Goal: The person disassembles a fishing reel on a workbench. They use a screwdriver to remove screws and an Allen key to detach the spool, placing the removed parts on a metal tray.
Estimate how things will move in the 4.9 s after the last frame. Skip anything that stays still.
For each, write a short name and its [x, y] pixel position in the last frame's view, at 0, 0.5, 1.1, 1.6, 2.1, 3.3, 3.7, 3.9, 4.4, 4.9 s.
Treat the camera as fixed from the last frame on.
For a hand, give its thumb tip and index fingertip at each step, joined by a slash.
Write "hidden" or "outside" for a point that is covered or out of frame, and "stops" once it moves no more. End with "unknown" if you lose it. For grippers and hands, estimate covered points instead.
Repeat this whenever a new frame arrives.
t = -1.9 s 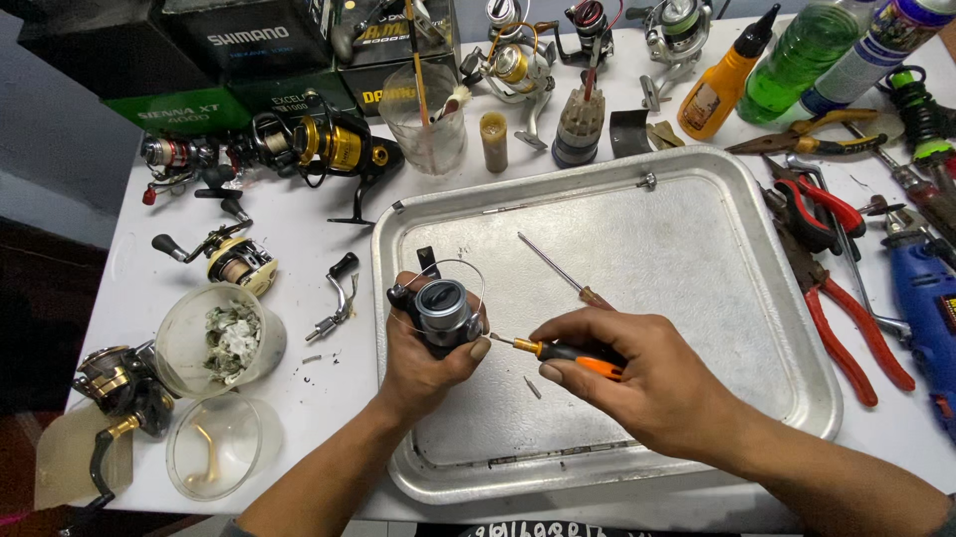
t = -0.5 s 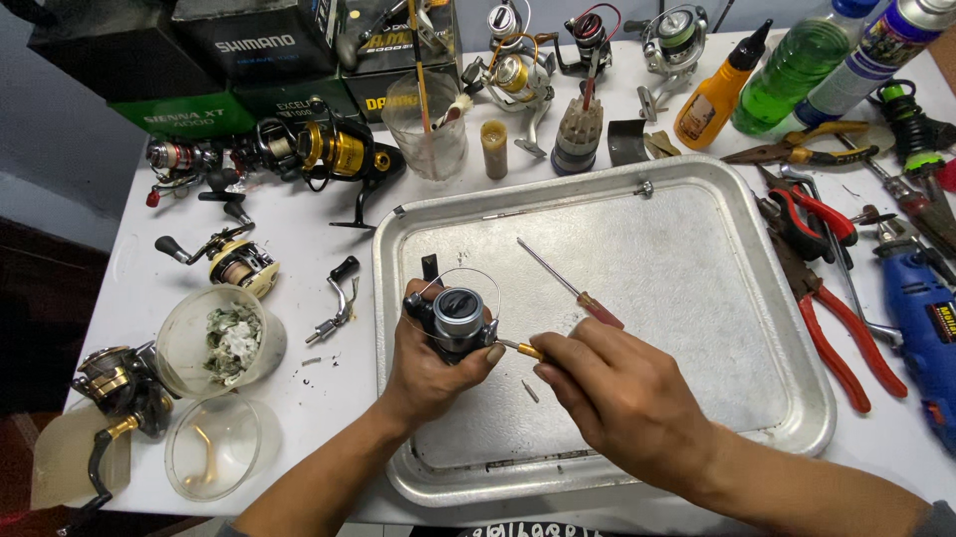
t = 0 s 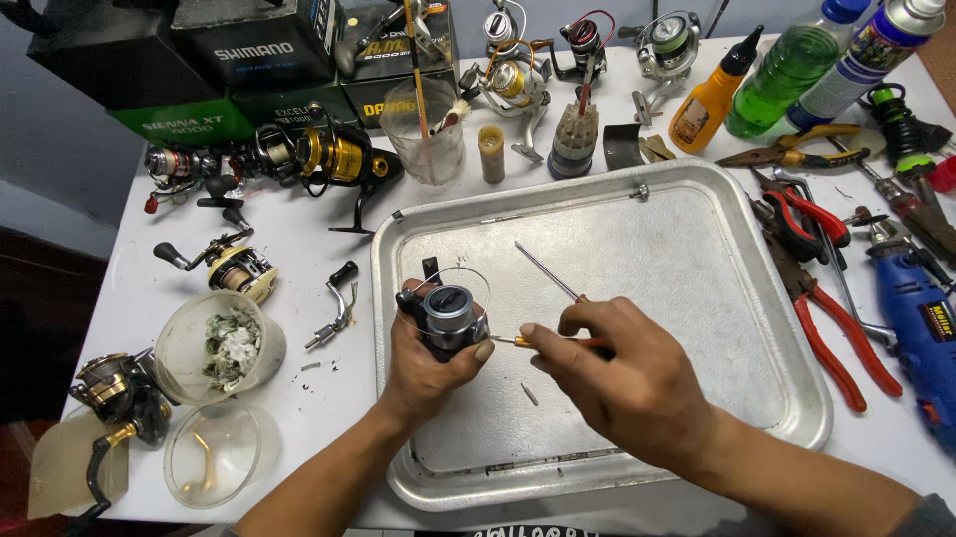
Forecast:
black and orange screwdriver: [562, 345] [564, 359] [565, 363] [549, 361] [565, 362] stops
right hand: [561, 351]/[525, 337] [545, 368]/[536, 351] [544, 376]/[534, 363] [528, 367]/[540, 368] [540, 373]/[527, 358] [540, 363]/[529, 338] [537, 368]/[527, 352] [538, 363]/[530, 346] [540, 345]/[543, 348] [532, 368]/[524, 347]

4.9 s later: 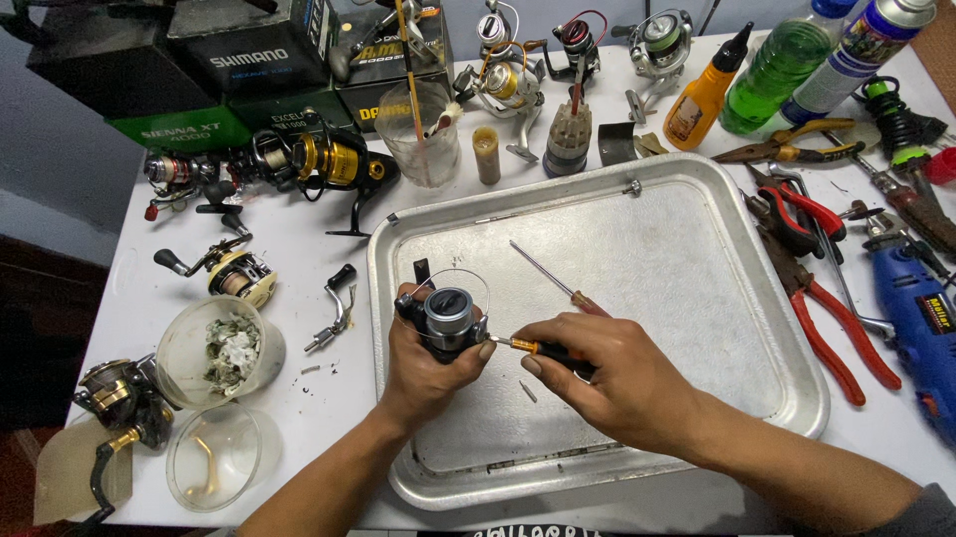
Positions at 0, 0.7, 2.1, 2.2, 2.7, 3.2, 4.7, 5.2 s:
black and silver spinning reel: [448, 318] [453, 325] [453, 326] [456, 328] [461, 326] [480, 333] [434, 286] [446, 298]
black and orange screwdriver: [556, 354] [559, 357] [558, 358] [561, 359] [568, 348] [563, 339] [637, 244] [587, 322]
left hand: [490, 346]/[441, 308] [497, 355]/[445, 317] [496, 356]/[443, 317] [499, 356]/[453, 314] [499, 355]/[449, 310] [519, 364]/[474, 320] [464, 302]/[442, 281] [476, 322]/[449, 289]
right hand: [524, 367]/[516, 347] [533, 360]/[523, 359] [531, 357]/[519, 361] [531, 363]/[524, 371] [544, 353]/[544, 345] [525, 354]/[530, 355] [615, 242]/[615, 232] [582, 336]/[585, 319]

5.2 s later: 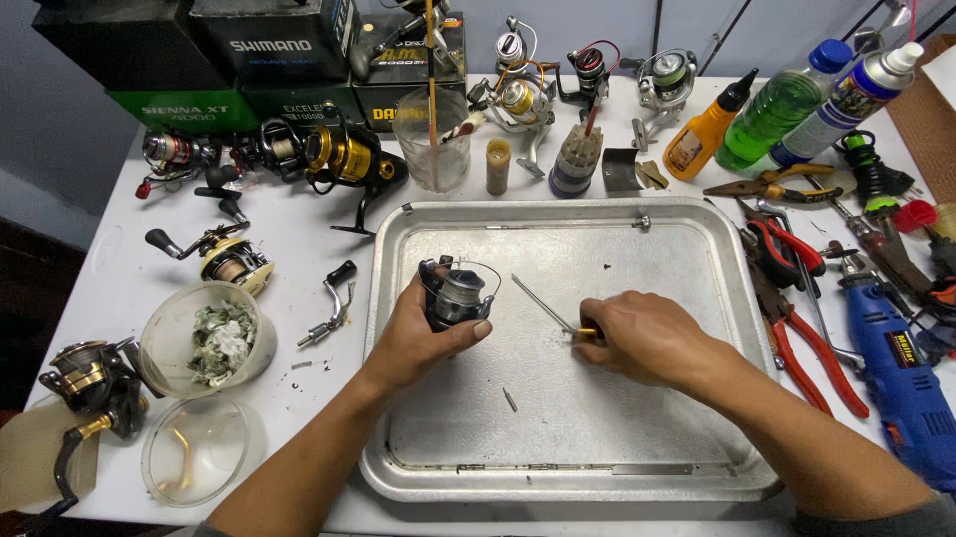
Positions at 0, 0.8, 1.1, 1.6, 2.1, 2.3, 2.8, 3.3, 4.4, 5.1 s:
black and silver spinning reel: [457, 298] [477, 316] [479, 311] [473, 314] [479, 317] [480, 316] [483, 319] [486, 320] stops
black and orange screwdriver: [590, 333] [556, 306] [563, 301] [572, 321] [580, 327] [576, 337] [575, 342] [571, 343] [580, 342] [589, 332]
left hand: [487, 324]/[460, 290] [516, 352]/[480, 305] [502, 350]/[480, 295] [468, 339]/[488, 301] [475, 341]/[497, 305] [478, 339]/[498, 306] [486, 343]/[501, 302] [488, 349]/[502, 307] [493, 350]/[496, 294] [456, 308]/[494, 294]
right hand: [585, 346]/[587, 331] [521, 309]/[521, 310] [528, 305]/[523, 307] [531, 327]/[516, 312] [539, 323]/[545, 296] [536, 329]/[533, 295] [525, 339]/[521, 307] [526, 338]/[529, 310] [531, 336]/[532, 309] [547, 319]/[539, 316]

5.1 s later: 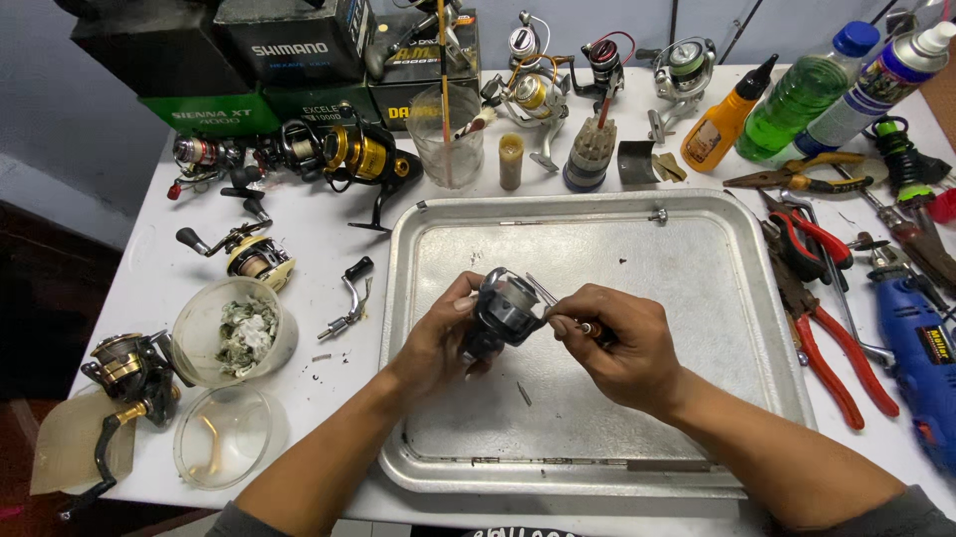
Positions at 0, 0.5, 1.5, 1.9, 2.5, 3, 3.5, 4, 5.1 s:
black and silver spinning reel: [500, 313] [491, 310] [464, 284] [456, 287] [458, 292] [459, 297] [459, 295] [461, 303] [462, 305]
black and orange screwdriver: [596, 330] [600, 291] [559, 320] [544, 332] [542, 335] [544, 336] [543, 338] [546, 341] [561, 342]
left hand: [465, 307]/[505, 292] [460, 301]/[498, 270] [479, 309]/[467, 251] [484, 316]/[451, 254] [491, 326]/[454, 261] [490, 329]/[443, 270] [485, 329]/[451, 272] [498, 336]/[455, 280] [497, 332]/[458, 281]
right hand: [554, 317]/[546, 314] [573, 300]/[566, 276] [548, 326]/[527, 290] [542, 339]/[525, 328] [542, 333]/[521, 337] [545, 335]/[525, 343] [545, 334]/[524, 340] [542, 333]/[517, 347] [541, 346]/[560, 301]

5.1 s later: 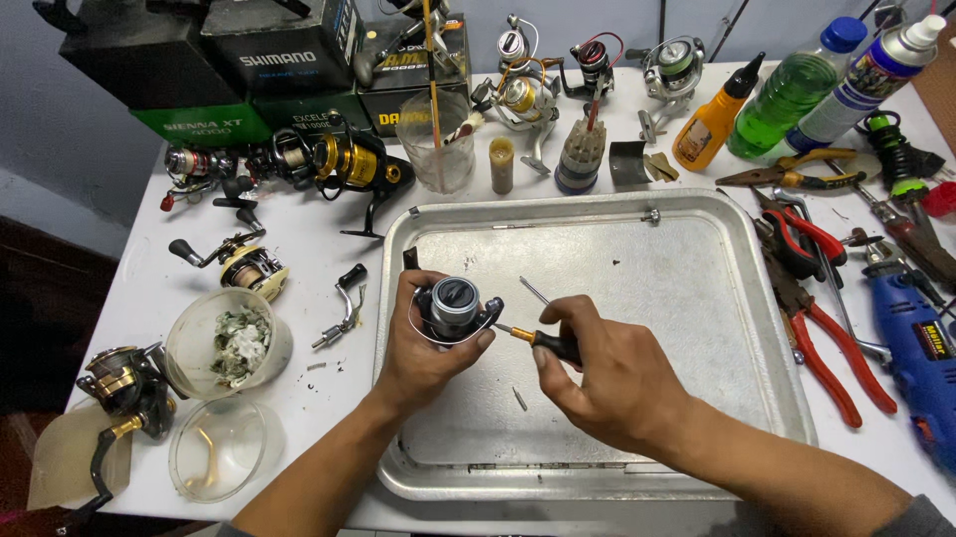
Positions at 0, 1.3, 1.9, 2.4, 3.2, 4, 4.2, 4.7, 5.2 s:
black and silver spinning reel: [454, 309] [446, 303] [443, 306] [440, 306] [439, 302] [437, 300] [440, 302] [424, 291] [416, 283]
black and orange screwdriver: [553, 345] [540, 344] [532, 341] [537, 352] [544, 346] [542, 338] [541, 343] [574, 291] [516, 347]
left hand: [490, 335]/[449, 285] [479, 327]/[445, 283] [481, 327]/[439, 286] [475, 327]/[437, 286] [475, 323]/[438, 284] [471, 321]/[436, 282] [475, 324]/[439, 284] [456, 304]/[423, 274] [443, 297]/[417, 273]
right hand: [533, 349]/[551, 304] [542, 340]/[535, 306] [533, 358]/[514, 335] [539, 362]/[525, 324] [545, 362]/[542, 316] [537, 354]/[529, 314] [532, 354]/[519, 319] [568, 316]/[551, 279] [532, 357]/[518, 332]

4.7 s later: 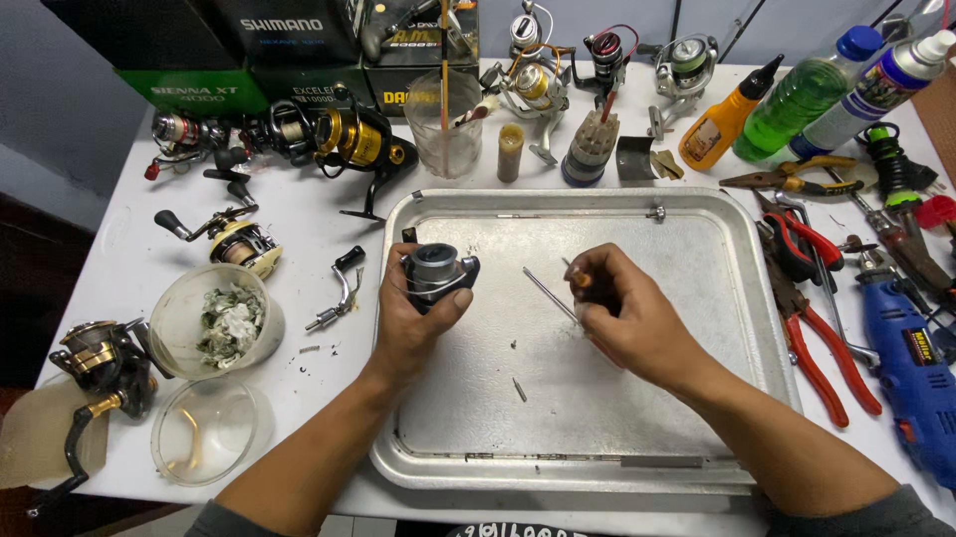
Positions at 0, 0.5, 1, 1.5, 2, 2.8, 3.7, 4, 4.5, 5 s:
black and silver spinning reel: [435, 276] [426, 267] [414, 257] [325, 254] [322, 265] [373, 264] [353, 253] [359, 248] [468, 292] [485, 304]
black and orange screwdriver: [587, 283] [519, 338] [542, 328] [530, 330] [441, 241] [638, 240] [425, 259] [432, 255] [558, 287] [571, 296]
left hand: [468, 291]/[433, 258] [454, 283]/[426, 257] [443, 275]/[413, 247] [362, 273]/[328, 234] [360, 285]/[313, 243] [410, 283]/[368, 244] [381, 268]/[353, 241] [377, 260]/[364, 236] [498, 328]/[465, 265] [522, 339]/[483, 277]
right hand: [580, 308]/[563, 271] [536, 349]/[522, 323] [549, 331]/[538, 315] [540, 331]/[528, 315] [444, 257]/[440, 244] [633, 256]/[629, 235] [418, 277]/[426, 263] [421, 277]/[432, 271] [521, 299]/[508, 271] [531, 311]/[530, 300]

